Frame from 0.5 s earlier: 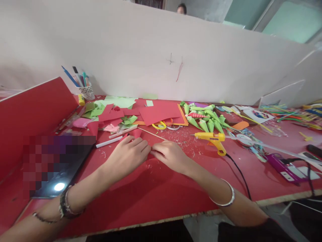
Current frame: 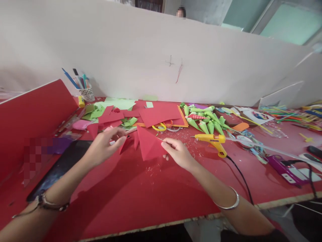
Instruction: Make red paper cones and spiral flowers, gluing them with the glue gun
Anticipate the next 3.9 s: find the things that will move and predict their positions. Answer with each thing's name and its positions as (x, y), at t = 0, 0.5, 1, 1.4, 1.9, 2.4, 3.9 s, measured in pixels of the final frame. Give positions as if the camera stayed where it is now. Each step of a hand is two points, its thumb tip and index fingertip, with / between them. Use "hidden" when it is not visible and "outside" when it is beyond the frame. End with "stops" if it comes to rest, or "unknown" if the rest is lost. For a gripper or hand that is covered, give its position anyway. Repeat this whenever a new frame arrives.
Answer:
red paper square: (149, 145) (143, 152) (150, 160) (155, 155) (149, 151) (151, 149) (149, 148)
left hand: (124, 136)/(126, 136) (142, 155)/(148, 143) (147, 156)/(152, 149) (144, 154)/(150, 156) (139, 150)/(141, 154) (145, 157)/(146, 141) (151, 155)/(149, 155)
right hand: (162, 144)/(163, 151) (151, 161)/(150, 150) (155, 158)/(149, 149) (164, 148)/(160, 150) (164, 154)/(156, 149) (160, 152)/(165, 155) (154, 153)/(155, 160)

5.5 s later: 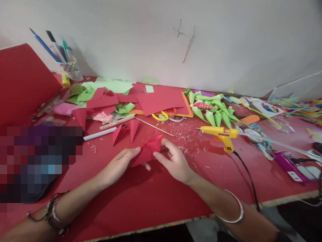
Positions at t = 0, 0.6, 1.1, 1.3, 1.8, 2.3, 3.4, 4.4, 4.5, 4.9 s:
red paper square: (148, 151) (148, 151) (148, 150) (148, 150) (148, 152) (147, 155) (140, 168) (149, 160) stops
left hand: (141, 148)/(149, 161) (153, 161)/(156, 163) (152, 160)/(149, 169) (151, 161)/(148, 170) (150, 157)/(148, 172) (150, 157)/(148, 170) (150, 158)/(147, 170) (148, 157)/(139, 168) (148, 158)/(140, 167) (148, 157)/(141, 165)
right hand: (155, 152)/(152, 149) (153, 154)/(158, 156) (152, 154)/(154, 143) (152, 152)/(154, 157) (151, 155)/(152, 161) (150, 158)/(155, 172) (149, 164)/(155, 177) (151, 158)/(155, 165) (152, 157)/(154, 164) (153, 154)/(153, 160)

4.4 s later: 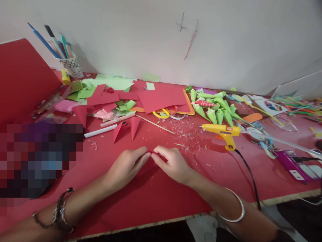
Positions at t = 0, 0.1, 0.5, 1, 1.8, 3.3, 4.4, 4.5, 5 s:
left hand: (149, 155)/(140, 165) (149, 155)/(141, 164) (148, 154)/(142, 163) (147, 152)/(144, 160) (143, 146)/(134, 161) (153, 159)/(154, 159) unknown
right hand: (152, 155)/(156, 162) (153, 154)/(155, 161) (154, 151)/(153, 158) (152, 154)/(153, 162) (159, 156)/(153, 134) (153, 157)/(154, 153) (156, 157)/(151, 155) (157, 154)/(154, 157) (155, 152)/(157, 149)

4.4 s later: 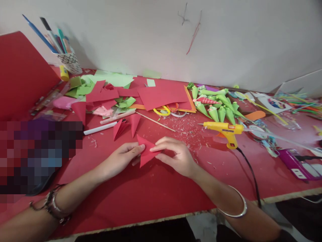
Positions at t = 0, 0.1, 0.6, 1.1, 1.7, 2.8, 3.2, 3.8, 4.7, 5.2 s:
red paper square: (147, 151) (147, 150) (149, 149) (148, 146) (144, 152) (147, 148) (145, 149) (148, 142) (147, 148) (153, 149)
folded red paper triangle: (119, 128) (119, 128) (119, 128) (119, 128) hidden hidden hidden (115, 129) (117, 150) (113, 156)
right hand: (157, 155)/(152, 153) (157, 152)/(154, 155) (156, 150)/(158, 147) (154, 151)/(153, 146) (151, 160)/(156, 168) (154, 149)/(153, 164) (153, 153)/(155, 160) (156, 147)/(154, 149) (154, 155)/(146, 148) (161, 160)/(151, 160)

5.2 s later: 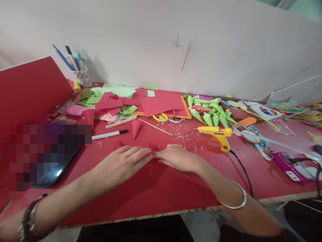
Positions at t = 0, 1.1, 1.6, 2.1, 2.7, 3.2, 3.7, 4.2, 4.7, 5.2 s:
red paper square: (152, 149) (154, 168) (157, 164) (157, 166) (155, 162) (156, 162) (156, 161) (157, 160) stops
thin wooden stick: (155, 127) (163, 139) (162, 168) (159, 170) (157, 168) (157, 165) (157, 165) (157, 164) hidden hidden
left hand: (139, 160)/(151, 157) (151, 173)/(156, 148) (152, 169)/(150, 170) (152, 170)/(152, 171) (152, 170)/(153, 171) (152, 166)/(152, 167) (153, 167)/(150, 171) (154, 164)/(153, 165) (152, 164)/(152, 166) (152, 160)/(150, 163)
right hand: (160, 160)/(150, 160) (178, 148)/(170, 145) (171, 174)/(162, 167) (162, 173)/(161, 175) (162, 170)/(160, 173) (163, 168)/(160, 168) (162, 167)/(161, 170) (159, 163)/(160, 166) (160, 163)/(159, 165) (161, 162)/(162, 168)

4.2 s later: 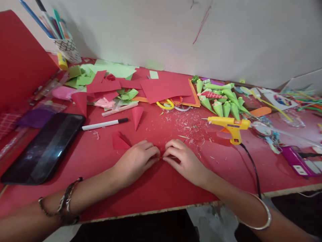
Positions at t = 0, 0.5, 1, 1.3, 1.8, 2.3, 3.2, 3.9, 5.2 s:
red paper square: (161, 153) (160, 153) (161, 152) (162, 150) (164, 149) (162, 144) (158, 155) (155, 155) (153, 155)
left hand: (158, 158)/(157, 158) (157, 159)/(156, 160) (156, 154)/(153, 157) (153, 152)/(154, 157) (154, 149)/(154, 154) (158, 149)/(155, 140) (158, 158)/(150, 169) (153, 157)/(148, 166) (156, 158)/(141, 173)
right hand: (164, 158)/(165, 160) (165, 157)/(164, 159) (166, 156)/(166, 162) (167, 155)/(165, 158) (170, 149)/(166, 151) (172, 147)/(170, 146) (159, 160)/(168, 158) (160, 158)/(164, 159) (162, 154)/(162, 157)

